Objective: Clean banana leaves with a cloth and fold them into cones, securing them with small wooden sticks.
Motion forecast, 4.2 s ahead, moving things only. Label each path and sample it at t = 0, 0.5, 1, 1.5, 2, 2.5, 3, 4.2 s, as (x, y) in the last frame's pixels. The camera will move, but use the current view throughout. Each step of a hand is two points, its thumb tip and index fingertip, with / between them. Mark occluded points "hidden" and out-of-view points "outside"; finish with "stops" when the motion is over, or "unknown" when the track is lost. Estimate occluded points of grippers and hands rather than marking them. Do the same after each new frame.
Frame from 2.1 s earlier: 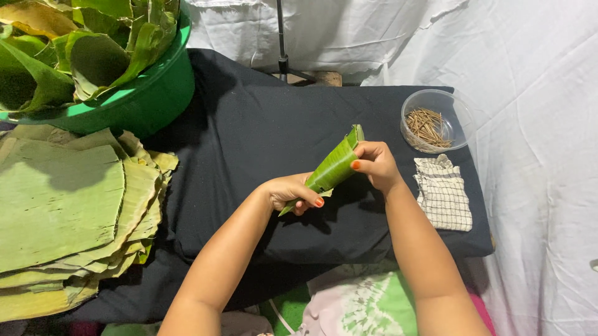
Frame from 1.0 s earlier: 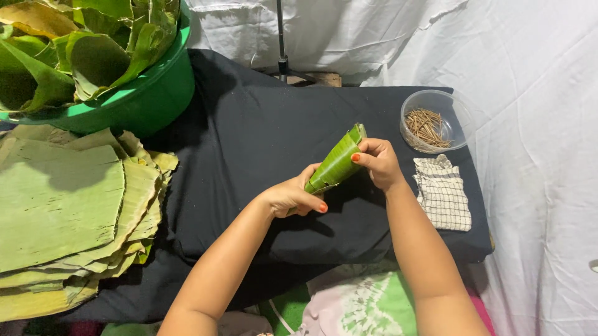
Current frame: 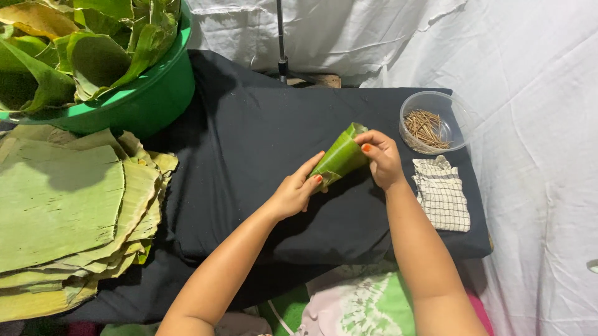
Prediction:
banana leaf cone: (337, 161) (359, 112) (371, 111) stops
left hand: (316, 176)/(322, 153) (345, 130)/(339, 110) (362, 134)/(352, 117) (366, 136)/(363, 125) stops
right hand: (359, 146)/(353, 142) (413, 131)/(402, 123) (422, 126)/(421, 123) (427, 133)/(423, 132) (420, 141)/(421, 143) (424, 134)/(421, 135) (418, 138)/(419, 132) (424, 133)/(416, 133)

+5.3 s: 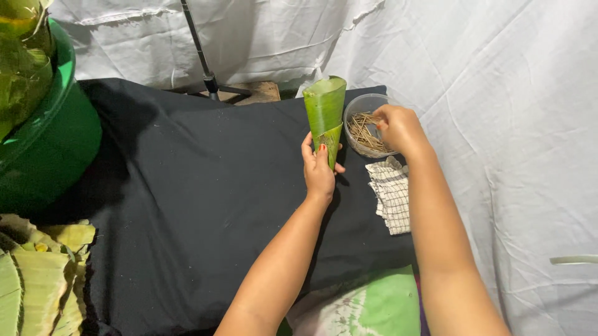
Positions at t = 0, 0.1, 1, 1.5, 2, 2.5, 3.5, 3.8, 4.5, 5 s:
banana leaf cone: (325, 119) (324, 119) (320, 114) (320, 107) (327, 105) (311, 122) (312, 144) (299, 129) stops
small wooden stick: (373, 119) (368, 122) (330, 136) (334, 138) (334, 138) (333, 146) (347, 142) (332, 133) (319, 134) (318, 137)
left hand: (320, 145)/(312, 132) (320, 145)/(313, 131) (316, 144)/(304, 127) (320, 139)/(305, 121) (328, 138)/(324, 124) (309, 128)/(267, 111) (322, 156)/(308, 150) (308, 137)/(292, 133) (315, 136)/(301, 137) (312, 134)/(297, 133)
right hand: (383, 126)/(376, 120) (377, 126)/(371, 122) (341, 138)/(337, 138) (337, 137)/(335, 136) (337, 138)/(336, 137) (332, 147)/(331, 147) (348, 138)/(348, 138) (340, 135)/(337, 135) (330, 139)/(323, 137) (327, 141)/(320, 139)

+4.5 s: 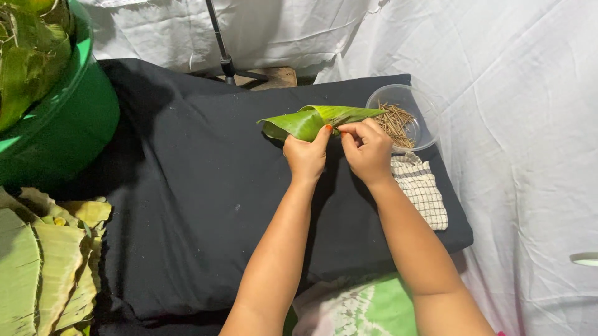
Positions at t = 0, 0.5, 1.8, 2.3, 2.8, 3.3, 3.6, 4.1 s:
banana leaf cone: (316, 120) (315, 122) (322, 119) (323, 120) (330, 116) (341, 125) (340, 121) (312, 98)
left hand: (331, 131)/(316, 131) (327, 128)/(312, 127) (329, 125)/(315, 124) (332, 128)/(321, 126) (334, 123)/(321, 120) (323, 123)/(318, 120) (311, 115)/(301, 114) (317, 112)/(319, 118)
right hand: (346, 134)/(339, 131) (343, 136)/(336, 133) (341, 134)/(341, 132) (342, 131)/(342, 131) (357, 117)/(384, 105) (386, 111)/(401, 107) (397, 111)/(400, 113) (383, 119)/(370, 107)

